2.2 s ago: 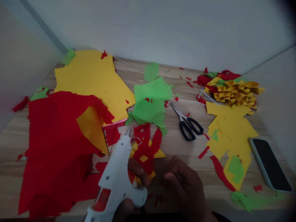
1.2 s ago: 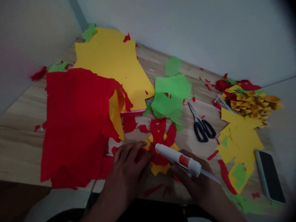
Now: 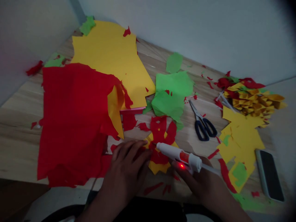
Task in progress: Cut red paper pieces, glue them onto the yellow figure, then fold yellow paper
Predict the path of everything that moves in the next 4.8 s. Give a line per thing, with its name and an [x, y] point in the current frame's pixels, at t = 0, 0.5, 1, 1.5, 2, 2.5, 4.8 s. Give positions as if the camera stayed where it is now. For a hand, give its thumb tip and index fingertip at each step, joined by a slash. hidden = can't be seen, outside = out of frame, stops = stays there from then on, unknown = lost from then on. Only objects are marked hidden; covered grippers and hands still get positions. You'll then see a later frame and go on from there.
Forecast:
white hot glue gun: [179, 157] [178, 158] [179, 152] [199, 150] hidden hidden outside
left hand: [146, 158]/[151, 151] [145, 159]/[152, 153] [143, 159]/[152, 150] [139, 167]/[152, 161] unknown
right hand: [176, 162]/[174, 167] [176, 164]/[172, 169] [175, 158]/[174, 165] [191, 154]/[184, 165] unknown

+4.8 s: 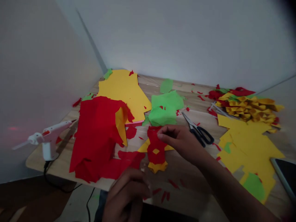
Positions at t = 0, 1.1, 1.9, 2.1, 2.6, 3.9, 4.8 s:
small red paper strip: hidden hidden [166, 143] [153, 144] [146, 143] [145, 138] [145, 138]
right hand: [158, 136]/[158, 140] [156, 128]/[152, 126] [167, 142]/[165, 143] [153, 143]/[150, 144] [147, 142]/[145, 141] [170, 146]/[164, 140] [179, 160]/[176, 151]

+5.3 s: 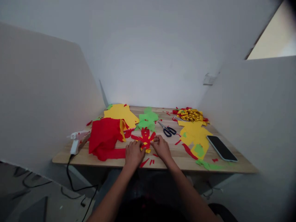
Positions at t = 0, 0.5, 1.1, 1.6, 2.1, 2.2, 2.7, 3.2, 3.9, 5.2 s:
red and yellow paper figure: [146, 141] [149, 137] [149, 136] [148, 138] [149, 139] [148, 139] [150, 136] [148, 141] [147, 142] [148, 140]
small red paper strip: [136, 138] [140, 135] [141, 131] [141, 131] [140, 133] [140, 132] [142, 126] [140, 132] [138, 134] [137, 132]
left hand: [144, 147]/[143, 145] [137, 140]/[138, 145] [147, 137]/[145, 133] [147, 138]/[146, 136] [147, 140]/[147, 135] [146, 139]/[146, 135] [147, 140]/[145, 136] [147, 139]/[146, 137] [147, 139]/[146, 138] [144, 136]/[145, 138]
right hand: [153, 141]/[154, 138] [155, 138]/[159, 130] [154, 139]/[155, 133] [153, 138]/[152, 136] [154, 138]/[152, 136] [153, 139]/[151, 138] [155, 136]/[155, 139] [150, 141]/[150, 138] [150, 141]/[149, 139] [152, 138]/[151, 139]

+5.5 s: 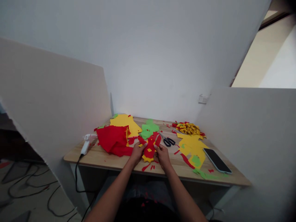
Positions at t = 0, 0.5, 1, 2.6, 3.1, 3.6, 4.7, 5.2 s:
red and yellow paper figure: [149, 148] [151, 148] [150, 148] [186, 118] [183, 122] [183, 122] hidden hidden
large red paper sheet: [113, 140] [113, 140] [113, 140] [113, 140] [113, 140] [113, 140] [113, 135] [115, 130]
left hand: [148, 142]/[147, 142] [149, 143]/[148, 144] [148, 143]/[147, 143] [146, 143]/[146, 152] unknown
right hand: [154, 145]/[153, 146] [155, 144]/[154, 144] [154, 145]/[154, 147] [191, 112]/[194, 113] [190, 118]/[191, 118] [161, 125]/[165, 130] [152, 154]/[153, 153] [133, 151]/[131, 148]

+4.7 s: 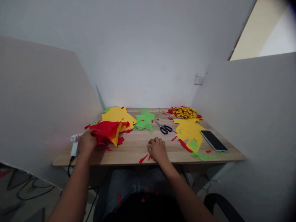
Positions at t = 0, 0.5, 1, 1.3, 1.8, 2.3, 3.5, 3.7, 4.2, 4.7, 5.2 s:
large red paper sheet: [105, 131] [105, 126] [110, 126] [117, 135] stops
folded yellow paper piece: [118, 133] [117, 134] [128, 124] [163, 115] [161, 124] [159, 125] [150, 150] [152, 149] [152, 144] [151, 148] [149, 154]
left hand: [94, 136]/[97, 131] [99, 125]/[101, 121] [110, 131]/[112, 122] [144, 146]/[149, 137] [150, 147]/[152, 143] [161, 184]/[162, 170] [142, 154]/[149, 148] [143, 153]/[146, 152] [141, 151]/[144, 148] [145, 154]/[146, 150] [137, 140]/[140, 138]
right hand: [149, 145]/[149, 144] [128, 146]/[125, 143] [140, 125]/[137, 125] [169, 121]/[171, 116] [165, 127]/[164, 126] [164, 127]/[163, 127] [162, 150]/[157, 152] [160, 157]/[153, 153] [162, 146]/[160, 137] [152, 163]/[150, 153] [155, 161]/[155, 163]

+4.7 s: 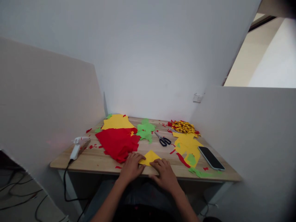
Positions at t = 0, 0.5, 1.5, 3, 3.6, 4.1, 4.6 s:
folded yellow paper piece: [150, 158] [148, 165] [157, 179] [149, 158] [147, 159] [146, 161] [145, 146]
left hand: [144, 164]/[145, 160] [139, 148]/[141, 147] [149, 167]/[141, 156] [150, 148]/[145, 151] [148, 149]/[144, 150] [145, 145]/[142, 148] [145, 146]/[142, 143]
right hand: [150, 175]/[149, 163] [154, 172]/[153, 174] [166, 165]/[165, 170] [151, 141]/[152, 148] [148, 145]/[148, 149] [146, 151]/[150, 157] [151, 145]/[153, 151]

